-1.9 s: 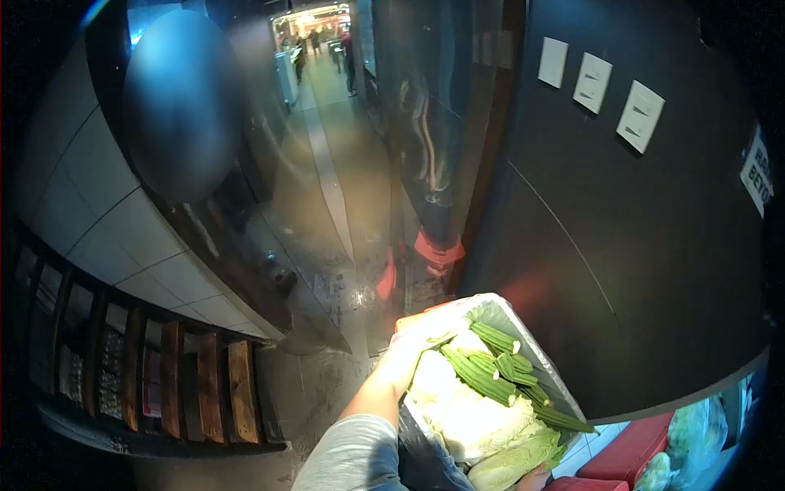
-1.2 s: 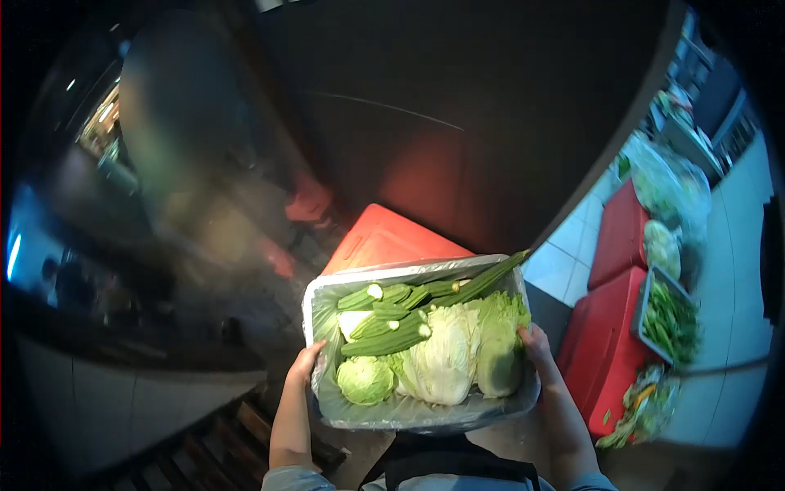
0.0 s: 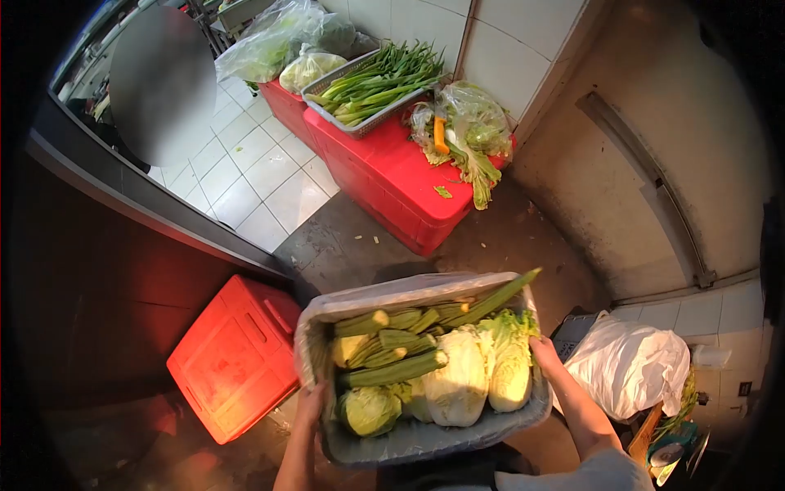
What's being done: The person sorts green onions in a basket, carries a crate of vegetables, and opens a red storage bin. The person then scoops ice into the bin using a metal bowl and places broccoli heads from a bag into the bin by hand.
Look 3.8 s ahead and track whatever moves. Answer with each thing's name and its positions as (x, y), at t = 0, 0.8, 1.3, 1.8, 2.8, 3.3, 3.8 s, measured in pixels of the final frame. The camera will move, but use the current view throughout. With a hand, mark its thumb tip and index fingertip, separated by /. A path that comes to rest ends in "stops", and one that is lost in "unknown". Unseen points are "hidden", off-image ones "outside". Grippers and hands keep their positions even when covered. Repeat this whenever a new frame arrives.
plastic-lined crate of vegetables: (423, 366) (444, 334) (440, 319) (410, 335) stops
red storage bin lid: (231, 357) (231, 357) (231, 357) (237, 369) (231, 367) (206, 386) (149, 349)
left hand: (325, 381)/(326, 388) (382, 321)/(379, 324) (383, 315)/(374, 313) (244, 430)/(252, 415) (241, 427)/(244, 417) (185, 435)/(194, 414) (236, 408)/(222, 395)
right hand: (530, 339)/(525, 341) (507, 342)/(503, 344) (513, 335)/(520, 336) (317, 364)/(328, 352) (293, 369)/(304, 364) (228, 365)/(226, 334) (149, 374)/(122, 350)

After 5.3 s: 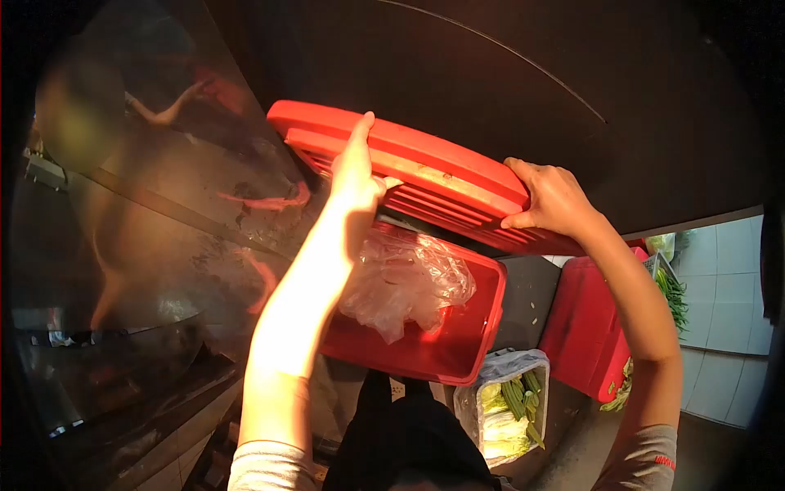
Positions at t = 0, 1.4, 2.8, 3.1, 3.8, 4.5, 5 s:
red storage bin lid: (417, 169) (440, 220) stops
clear plastic liner bag: (405, 280) (402, 265) (394, 261) (397, 276) (397, 294) (392, 305) (396, 306)
left hand: (369, 117)/(374, 129) (410, 302)/(407, 285) (312, 201)/(333, 180) (321, 225)/(323, 225) (336, 368)/(336, 366) (404, 362)/(404, 355) (386, 295)/(379, 285)
right hand: (508, 225)/(512, 172) (456, 254)/(457, 247) (531, 278)/(528, 250) (501, 288)/(504, 276) (474, 357)/(478, 356) (421, 334)/(418, 326) (414, 294)/(415, 290)

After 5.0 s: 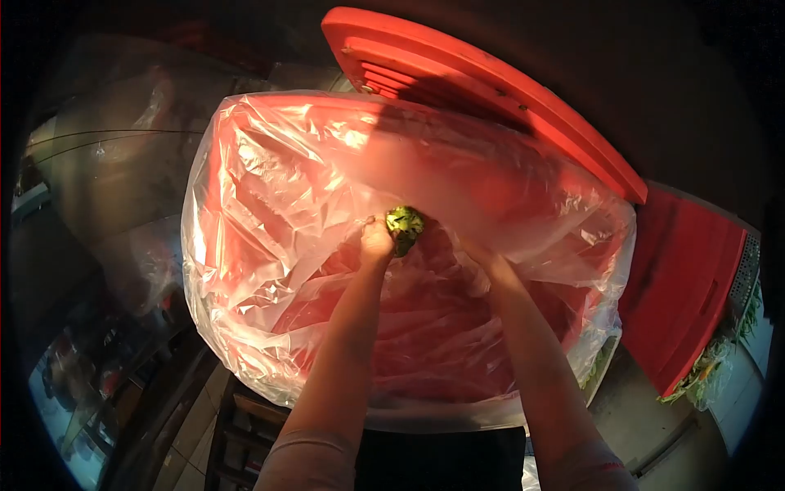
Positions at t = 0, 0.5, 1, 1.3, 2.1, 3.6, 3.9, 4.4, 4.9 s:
clear plastic liner bag: (411, 258) (466, 273) stops
broccoli head: (404, 227) outside hidden (703, 423) (733, 354) (722, 335) stops
left hand: (395, 232)/(383, 214) (378, 375)/(394, 326) outside/(633, 433) (479, 409)/(478, 377) (540, 399)/(533, 374) (535, 483)/(535, 472) outside outside outside
right hand: (444, 235)/(445, 224) (511, 328)/(481, 290) (644, 479)/(649, 419) (680, 422)/(678, 394) (717, 358)/(727, 348) outside outside outside outside

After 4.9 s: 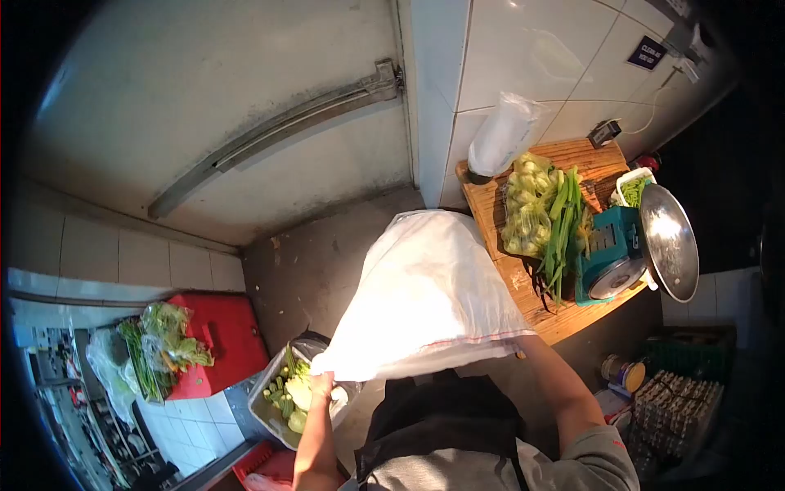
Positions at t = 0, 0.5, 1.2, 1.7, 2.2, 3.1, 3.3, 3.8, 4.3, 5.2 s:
large white sack of ice: (423, 301) (420, 294) (393, 263) stops
left hand: (330, 360)/(328, 357) (380, 301)/(381, 275) (392, 280)/(394, 252) (366, 469)/(358, 465) outside outside outside outside outside outside
right hand: (474, 318)/(478, 314) (463, 262)/(472, 243) (424, 283)/(422, 247) (410, 351)/(391, 337) (338, 467)/(322, 458) outside/(224, 486) outside/(227, 484) outside/(234, 484) (225, 489)/(216, 479) outside

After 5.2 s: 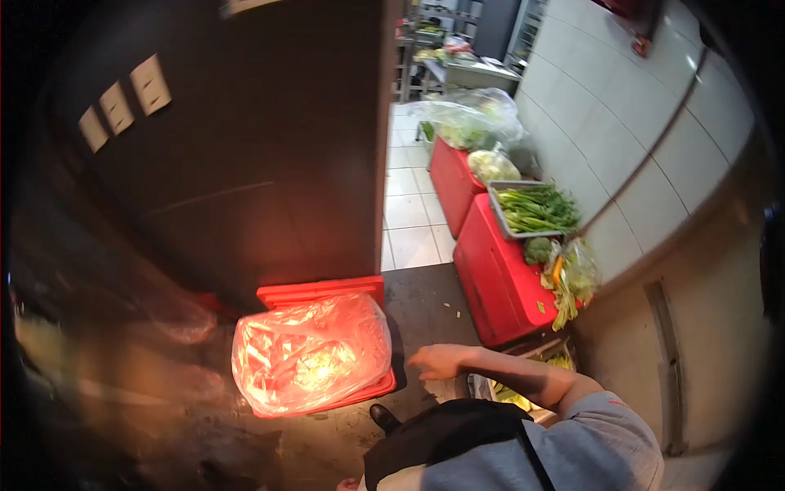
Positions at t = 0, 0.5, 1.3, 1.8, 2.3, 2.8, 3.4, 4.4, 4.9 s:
left hand: (360, 477)/(358, 477) (404, 408)/(400, 406) (394, 276)/(393, 280) (387, 231)/(381, 237) (361, 172)/(358, 179) (355, 135)/(354, 141) (342, 71)/(339, 73) (384, 27)/(382, 27) (381, 19)/(377, 16)
right hand: (423, 379)/(410, 364) (563, 366)/(561, 355) (528, 217)/(526, 213) (440, 99)/(434, 99) (431, 91)/(430, 94) (398, 62)/(396, 64) (412, 57)/(415, 59) stops

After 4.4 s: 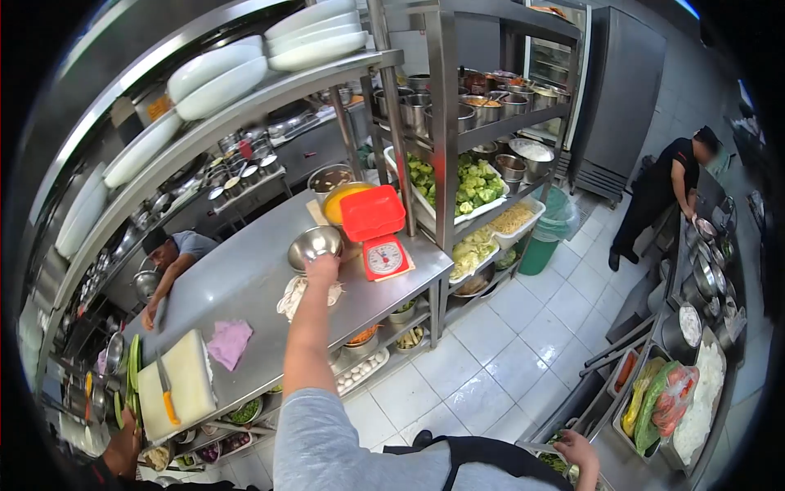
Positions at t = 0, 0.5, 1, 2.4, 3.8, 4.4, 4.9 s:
metal bowl: (315, 249) (303, 234) hidden hidden hidden hidden hidden
left hand: (337, 260)/(328, 256) (303, 230)/(284, 224) unknown
right hand: (556, 448)/(565, 434) (551, 471)/(563, 460) unknown

